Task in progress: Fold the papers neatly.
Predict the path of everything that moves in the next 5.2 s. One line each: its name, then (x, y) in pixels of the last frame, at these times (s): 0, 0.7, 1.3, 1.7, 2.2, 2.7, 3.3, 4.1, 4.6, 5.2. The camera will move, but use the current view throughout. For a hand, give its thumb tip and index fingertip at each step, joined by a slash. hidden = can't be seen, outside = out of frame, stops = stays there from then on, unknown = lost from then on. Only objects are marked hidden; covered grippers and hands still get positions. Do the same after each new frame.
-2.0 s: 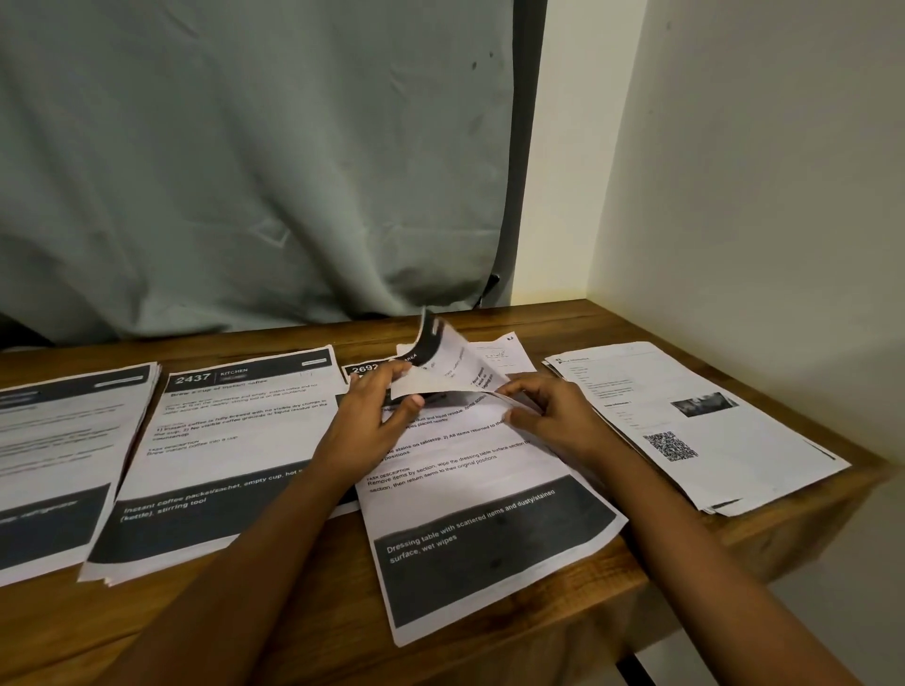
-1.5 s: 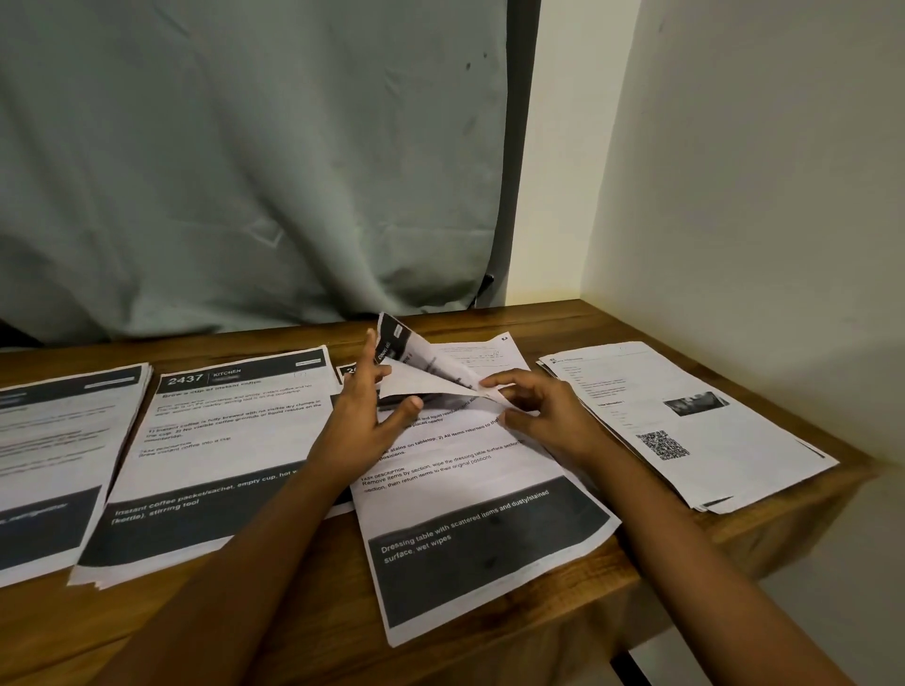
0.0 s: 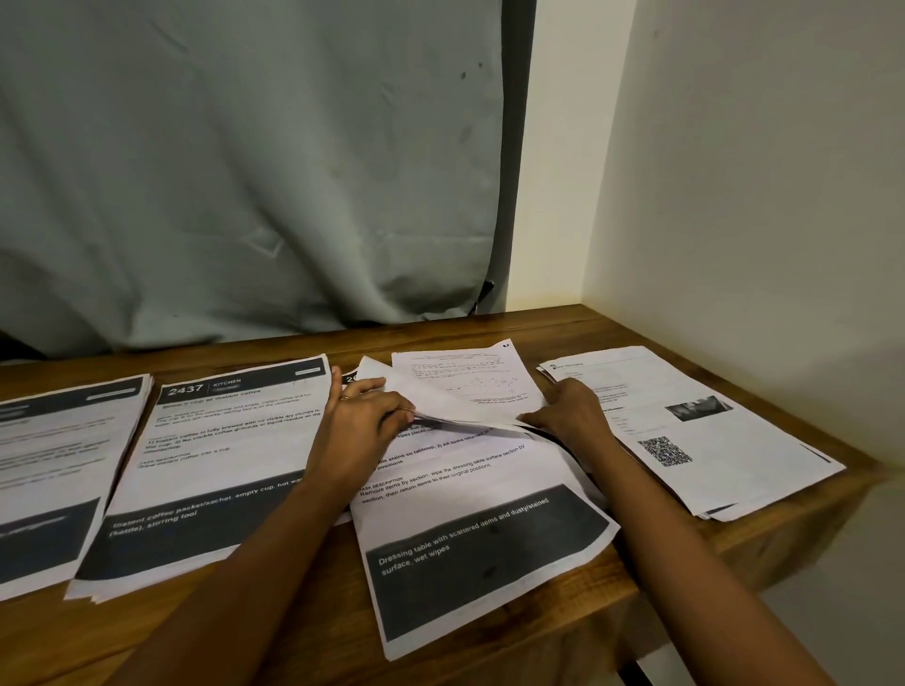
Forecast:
paper stack with dark 3638 header: (467, 488) (466, 487) (467, 485) (468, 485) (464, 481) (467, 485) (464, 468) (493, 387) (476, 299) (458, 306)
left hand: (407, 403)/(410, 401) (406, 400)/(410, 395) (406, 399)/(410, 395) (405, 397)/(411, 394) (404, 401)/(398, 382) (402, 404)/(390, 392) (416, 405)/(386, 345) (405, 361)/(351, 332) (424, 266)/(423, 259) (397, 304)/(376, 287)
right hand: (515, 417)/(549, 402) (536, 420)/(542, 383) (503, 358)/(524, 358) (510, 386)/(521, 368) (506, 397)/(495, 388) (506, 393)/(493, 374) (527, 359)/(526, 374) (552, 367)/(555, 337) (551, 305)/(552, 275) (535, 321)/(538, 307)

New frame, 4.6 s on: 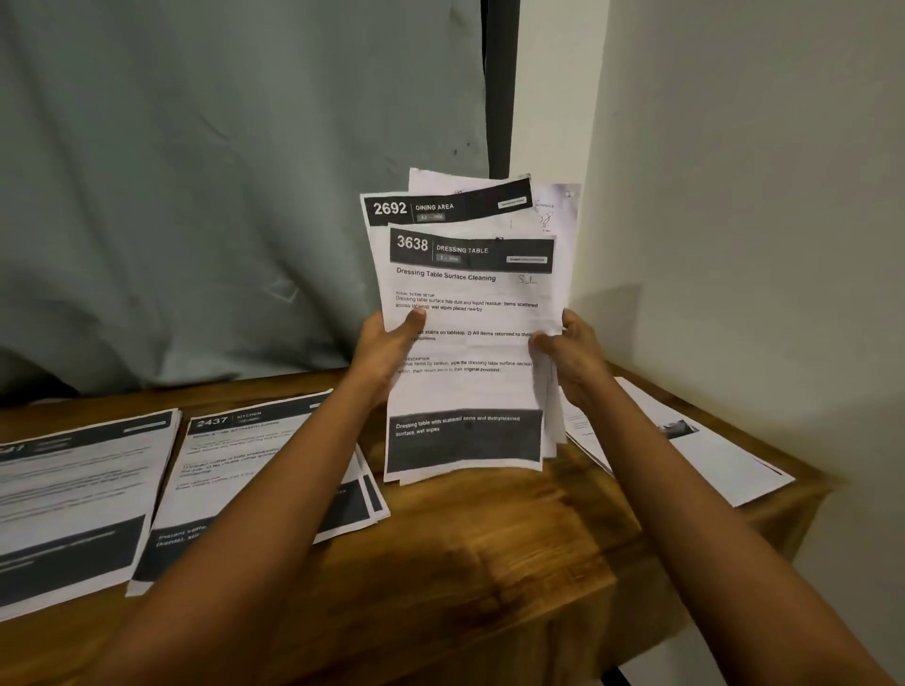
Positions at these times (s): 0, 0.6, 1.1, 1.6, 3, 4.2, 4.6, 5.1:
paper stack with dark 3638 header: (468, 339) (455, 344) (454, 435) stops
sheet with QR code and photo: (679, 441) (679, 441) (679, 441) (640, 443) (650, 388) (346, 548) (340, 543) (196, 559)
left hand: (425, 312)/(425, 306) (402, 343)/(384, 329) (400, 422)/(384, 404) (512, 417)/(488, 390) (591, 429)/(549, 384) (278, 502)/(264, 471) (277, 487)/(228, 450) (135, 500)/(120, 481)
right hand: (533, 343)/(533, 317) (520, 356)/(522, 344) (501, 419)/(509, 413) (662, 411)/(669, 422) (726, 410)/(731, 392) (430, 501)/(432, 469) (426, 490)/(424, 466) (325, 502)/(336, 475)

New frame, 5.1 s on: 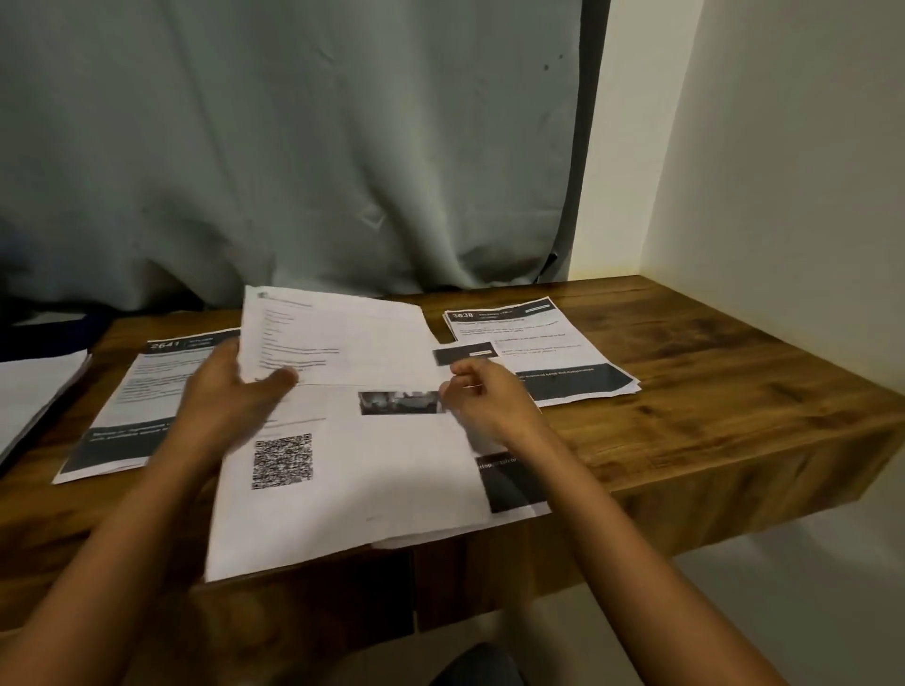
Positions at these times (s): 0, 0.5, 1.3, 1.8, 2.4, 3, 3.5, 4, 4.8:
sheet with QR code and photo: (346, 417) (247, 469) (229, 488) (216, 491) (216, 491) hidden hidden hidden hidden
sheet with dark 1345 header: (495, 460) (459, 425) (457, 431) (382, 338) (256, 449) (230, 478) (214, 490) (214, 490) hidden
white sheet with short printed text: hidden hidden hidden (376, 493) (376, 493) (376, 493) (435, 457) (320, 378) (199, 500)
left hand: (296, 370)/(282, 356) (200, 428)/(161, 394) (304, 614)/(317, 492) (284, 631)/(287, 462) (147, 561)/(140, 448) (254, 588)/(262, 453) (302, 608)/(318, 481) (294, 610)/(272, 457) (149, 528)/(161, 462)
right hand: (441, 384)/(445, 367) (426, 453)/(438, 410) (454, 539)/(426, 470) (425, 393)/(406, 362) (209, 539)/(207, 517) (328, 507)/(334, 429) (440, 537)/(416, 471) (402, 409)/(385, 363) (226, 534)/(238, 461)

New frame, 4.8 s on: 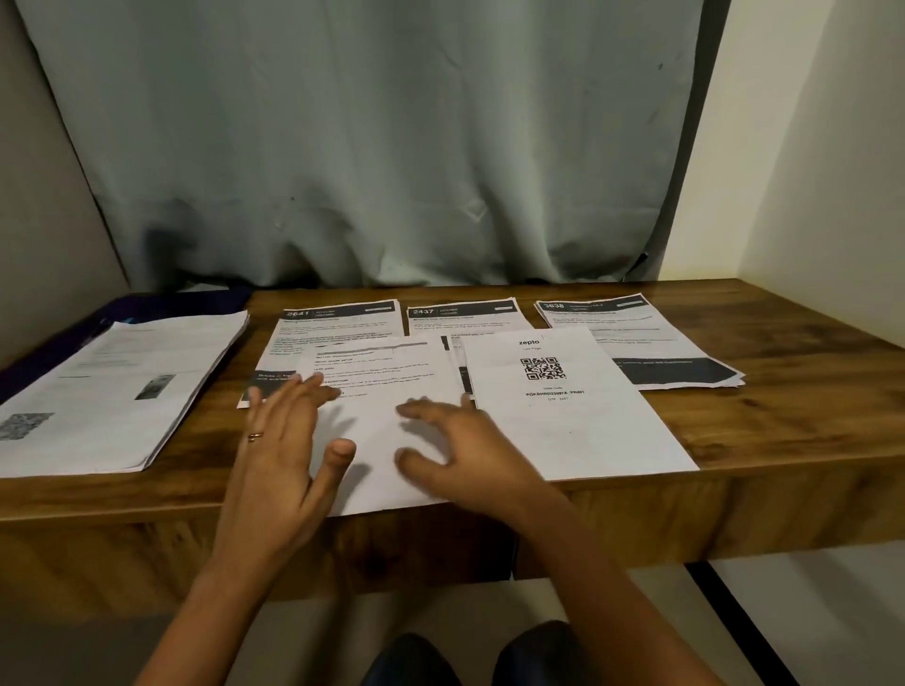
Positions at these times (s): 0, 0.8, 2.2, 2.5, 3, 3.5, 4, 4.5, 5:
zepto QR code sheet: (566, 399) (569, 400) (375, 418) (375, 418) (375, 418) hidden hidden hidden hidden
text sheet with pen scribbles: hidden (521, 459) (521, 459) (568, 395) (461, 307) (368, 412) (375, 423) (381, 423) (397, 280)
left hand: (353, 428)/(339, 389) (418, 516)/(412, 420) (408, 499)/(382, 468) (408, 492)/(377, 476) (356, 452)/(345, 417) (252, 382)/(266, 377) (333, 396)/(299, 397) (303, 393)/(301, 391) (307, 297)/(312, 285)
right hand: (391, 449)/(393, 397) (555, 433)/(544, 450) (522, 486)/(523, 421) (560, 434)/(556, 443) (485, 352)/(473, 325) (300, 496)/(311, 475) (454, 394)/(469, 404) (456, 412)/(447, 408) (477, 311)/(477, 287)

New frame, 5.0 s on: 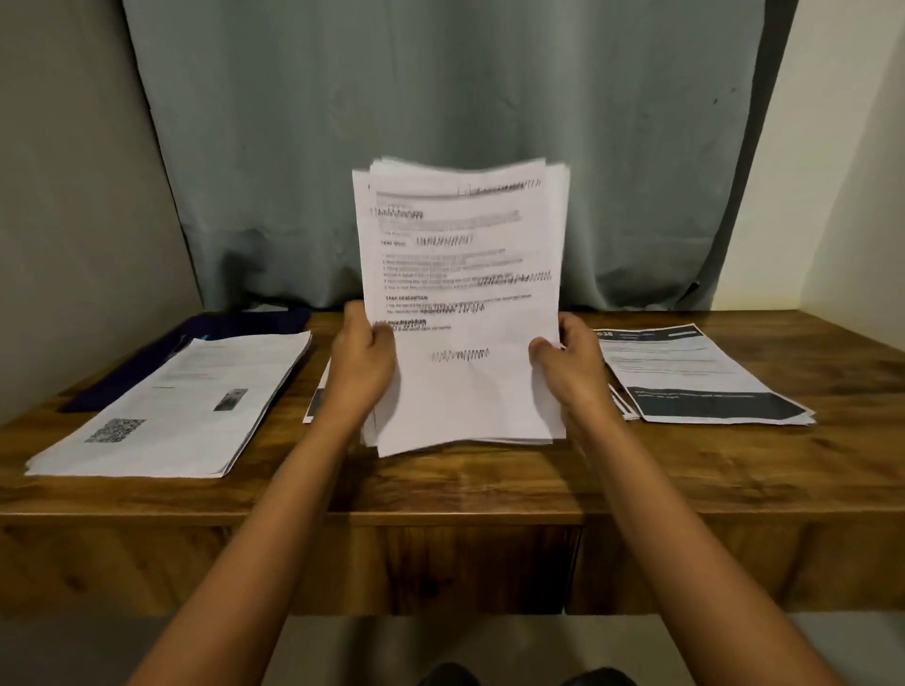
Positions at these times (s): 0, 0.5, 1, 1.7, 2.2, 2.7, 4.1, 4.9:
paper stack with dark 3638 header: (686, 372) (686, 372) (686, 372) (686, 372) (686, 372) (686, 372) (702, 370) (723, 367)
text sheet with pen scribbles: (461, 308) (463, 307) (461, 307) (515, 296) (641, 310) (803, 313) (863, 380) (863, 380)
left hand: (378, 322)/(382, 311) (402, 262)/(390, 267) (396, 291)/(382, 286) (447, 286)/(447, 278) (588, 303)/(584, 295) (779, 374)/(758, 350) (690, 388)/(637, 365) (676, 383)/(637, 371)
right hand: (536, 339)/(535, 315) (538, 302)/(542, 288) (536, 317)/(528, 300) (603, 323)/(587, 332) (756, 359)/(736, 361) outside (742, 375)/(752, 369) (769, 379)/(777, 374)

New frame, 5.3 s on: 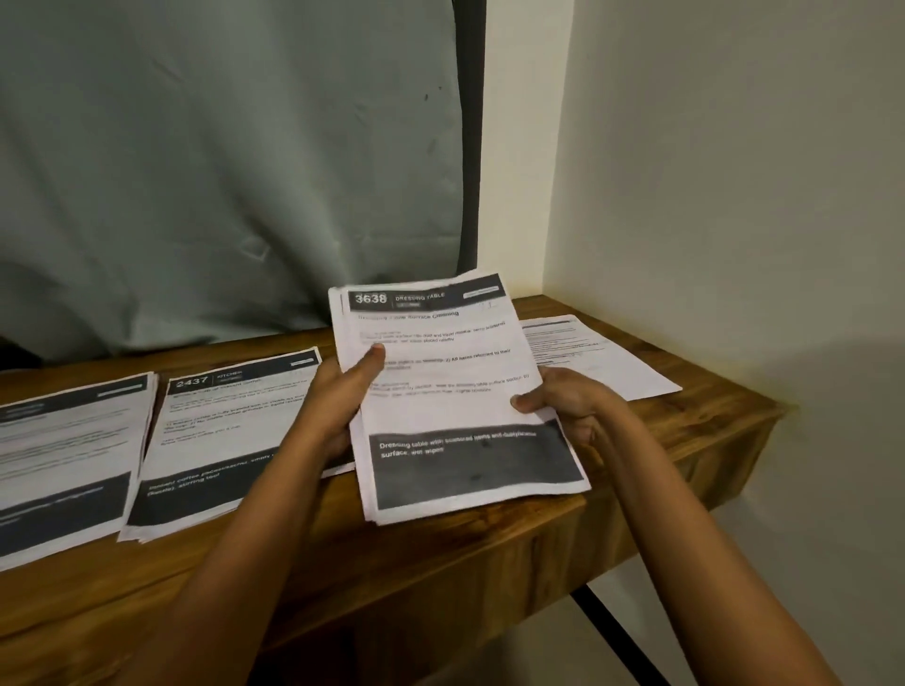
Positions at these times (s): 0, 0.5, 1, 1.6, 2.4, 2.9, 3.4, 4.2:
paper stack with dark 3638 header: (445, 393) (358, 476) (340, 495) (343, 504) (344, 509) stops
left hand: (383, 348)/(378, 350) (287, 433)/(283, 407) (275, 452)/(220, 401) (341, 406)/(337, 363) (322, 423)/(318, 369) (330, 426)/(318, 373) stops
right hand: (510, 410)/(500, 390) (439, 429)/(441, 410) (432, 431)/(435, 427) (424, 449)/(412, 448) (418, 444)/(414, 416) (423, 439)/(426, 406) (424, 438)/(430, 410) (419, 444)/(421, 410)

